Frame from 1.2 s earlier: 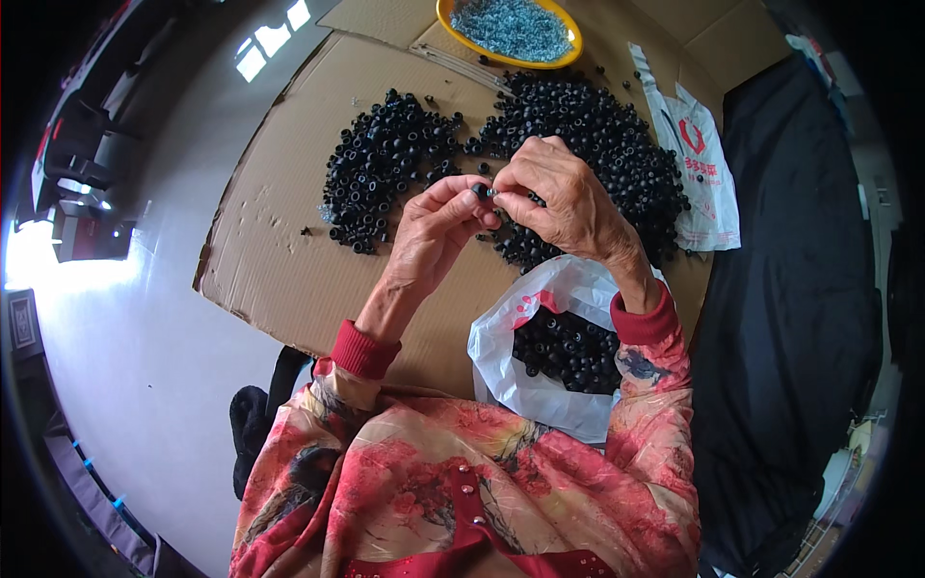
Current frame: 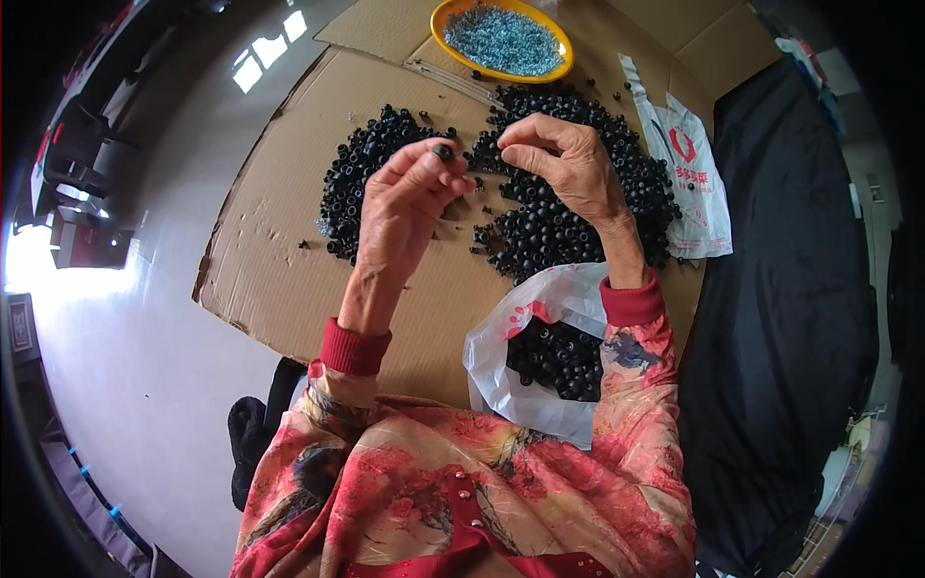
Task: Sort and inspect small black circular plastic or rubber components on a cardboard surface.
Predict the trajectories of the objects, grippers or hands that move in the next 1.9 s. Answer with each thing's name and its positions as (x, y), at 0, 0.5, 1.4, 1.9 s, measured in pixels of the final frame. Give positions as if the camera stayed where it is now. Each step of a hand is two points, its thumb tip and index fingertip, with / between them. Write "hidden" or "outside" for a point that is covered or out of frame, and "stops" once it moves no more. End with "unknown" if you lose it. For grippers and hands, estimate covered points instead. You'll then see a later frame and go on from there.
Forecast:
black round cap: (444, 152) (434, 157) (498, 184) (505, 189)
small black round insert: hidden (481, 182) (522, 182) (539, 175)
left hand: (436, 157)/(455, 147) (419, 161)/(441, 150) (481, 184)/(505, 173) (487, 190)/(511, 179)
right hand: (505, 156)/(505, 151) (492, 206)/(497, 204) (527, 192)/(524, 174) (544, 182)/(535, 165)

